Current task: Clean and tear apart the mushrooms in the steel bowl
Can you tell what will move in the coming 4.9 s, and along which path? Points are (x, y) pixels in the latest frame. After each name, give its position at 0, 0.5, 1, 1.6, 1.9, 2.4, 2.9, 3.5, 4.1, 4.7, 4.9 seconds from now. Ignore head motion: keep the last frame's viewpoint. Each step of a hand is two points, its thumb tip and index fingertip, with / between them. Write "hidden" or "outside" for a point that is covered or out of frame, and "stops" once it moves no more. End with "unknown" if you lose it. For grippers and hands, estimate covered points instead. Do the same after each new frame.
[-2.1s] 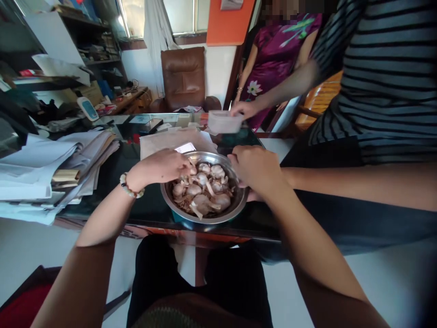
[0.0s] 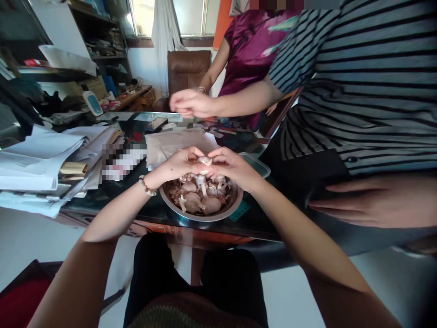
white garlic bulb: (204, 165) (201, 166) (195, 166) (191, 171) (191, 172) hidden hidden hidden (193, 173) stops
left hand: (208, 169)/(206, 160) (204, 168)/(203, 160) (196, 169)/(204, 159) (195, 163)/(195, 161) (197, 160)/(200, 155) (208, 169)/(208, 166) (202, 165)/(202, 163) (202, 167)/(202, 166) (206, 165)/(201, 159) (203, 167)/(203, 167) (202, 168)/(200, 168)
right hand: (206, 169)/(208, 159) (206, 165)/(205, 161) (208, 166)/(206, 165) (210, 188)/(210, 188) (207, 185)/(210, 184) (206, 164)/(207, 170) (207, 165)/(203, 166) (211, 169)/(208, 171) (218, 169)/(219, 173) (208, 166)/(205, 171) (208, 167)/(204, 172)

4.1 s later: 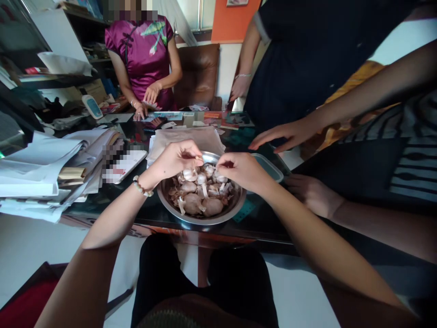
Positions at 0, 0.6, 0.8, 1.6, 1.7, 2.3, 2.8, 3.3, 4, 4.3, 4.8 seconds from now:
small garlic clove: (199, 159) (205, 161) (205, 161) (208, 160) (209, 159) (208, 160) (200, 154) (202, 159) (204, 163) (205, 162) (199, 152)
left hand: (205, 165)/(200, 158) (202, 167)/(203, 167) (202, 167)/(200, 168) (206, 166)/(210, 163) (208, 166)/(209, 161) (209, 168)/(205, 159) (204, 158)/(200, 151) (207, 167)/(209, 157) (207, 170)/(206, 164) (208, 171)/(206, 165) (205, 157)/(202, 150)
right hand: (219, 168)/(219, 172) (208, 165)/(204, 170) (207, 166)/(203, 172) (209, 163)/(210, 166) (210, 162)/(211, 164) (210, 163)/(211, 163) (217, 162)/(216, 162) (213, 168)/(210, 174) (210, 165)/(207, 167) (213, 165)/(210, 168) (218, 168)/(215, 169)

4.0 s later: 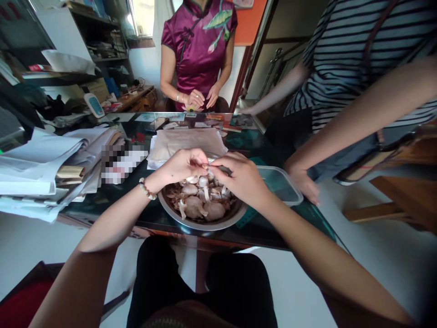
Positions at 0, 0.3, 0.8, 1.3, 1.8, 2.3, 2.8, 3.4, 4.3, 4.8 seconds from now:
small garlic clove: (206, 166) (207, 165) (202, 154) (208, 165) (209, 163) (211, 161) (211, 161) (208, 163) stops
left hand: (209, 173)/(208, 167) (210, 173)/(208, 167) (208, 159)/(204, 152) (208, 170)/(212, 167) (209, 170)/(209, 169) (211, 171)/(210, 166) (211, 169)/(210, 163) (213, 173)/(210, 164) (208, 173)/(211, 163) (209, 173)/(208, 164)

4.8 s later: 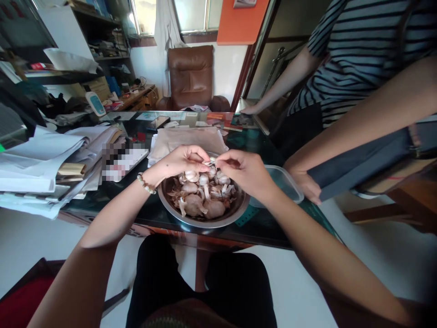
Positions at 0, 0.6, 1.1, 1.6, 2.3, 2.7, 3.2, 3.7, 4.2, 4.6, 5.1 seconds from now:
small garlic clove: (208, 162) (208, 167) (205, 162) (209, 164) (206, 164) (202, 161) (204, 163) (204, 164) (205, 164) (206, 159) (204, 153)
left hand: (209, 172)/(208, 163) (213, 177)/(208, 167) (209, 172)/(211, 159) (211, 174)/(212, 167) (212, 173)/(207, 165) (207, 165)/(204, 161) (207, 167)/(204, 164) (203, 167)/(204, 165) (205, 168)/(206, 165) (213, 169)/(206, 161) (210, 159)/(210, 152)
right hand: (218, 166)/(214, 165) (214, 167)/(214, 171) (223, 165)/(221, 168) (217, 165)/(213, 164) (212, 166)/(208, 169) (208, 164)/(203, 164) (209, 164)/(204, 167) (211, 168)/(206, 170) (212, 168)/(210, 168) (220, 164)/(216, 163) (223, 161)/(220, 161)

